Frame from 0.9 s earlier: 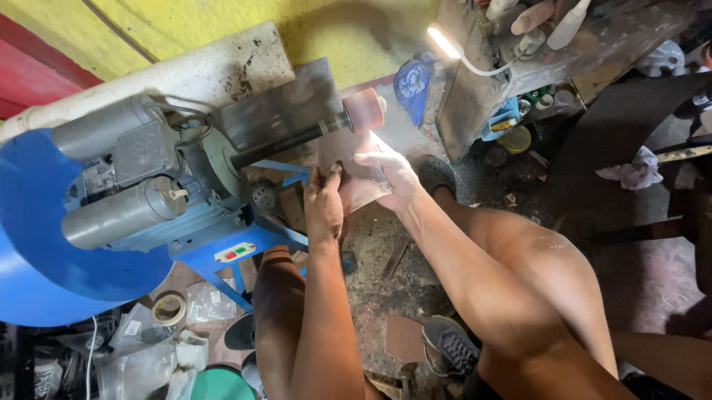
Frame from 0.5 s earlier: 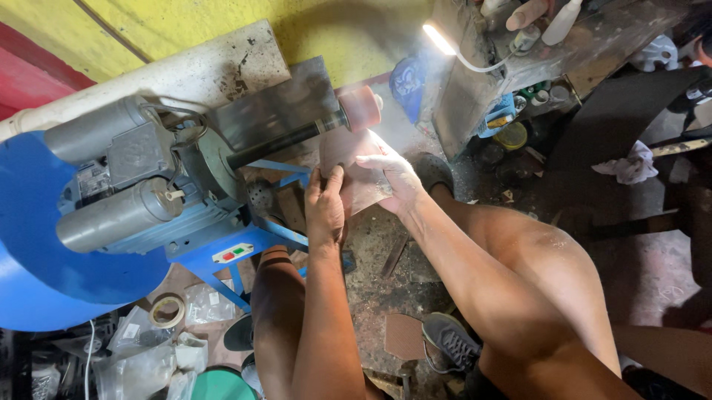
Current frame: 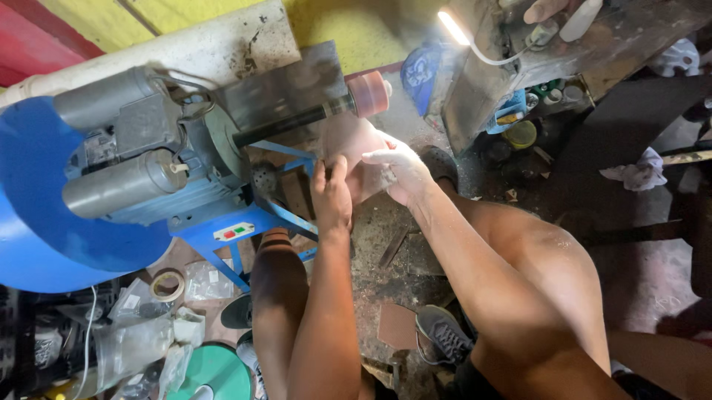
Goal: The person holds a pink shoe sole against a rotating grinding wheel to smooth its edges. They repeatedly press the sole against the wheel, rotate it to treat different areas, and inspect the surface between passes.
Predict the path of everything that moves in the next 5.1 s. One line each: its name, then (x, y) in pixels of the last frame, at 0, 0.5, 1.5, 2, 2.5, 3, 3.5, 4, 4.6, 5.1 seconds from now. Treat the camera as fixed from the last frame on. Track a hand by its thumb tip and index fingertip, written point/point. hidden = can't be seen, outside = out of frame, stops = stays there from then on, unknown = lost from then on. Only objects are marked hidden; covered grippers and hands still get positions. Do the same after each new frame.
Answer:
pink shoe sole: (354, 156) (346, 139) (357, 158) (356, 146) (362, 152) (364, 165) (362, 154) stops
left hand: (339, 157)/(335, 150) (331, 143)/(334, 137) (344, 158)/(344, 150) (339, 147)/(341, 133) (347, 152)/(349, 145) (348, 164)/(351, 157) (346, 144)/(350, 135) (352, 154)/(351, 144) stops
right hand: (364, 155)/(352, 128) (363, 143)/(356, 117) (367, 152)/(357, 128) (366, 141)/(361, 111) (371, 147)/(362, 117) (374, 144)/(362, 124) (366, 134)/(358, 112) (370, 145)/(360, 121) stops

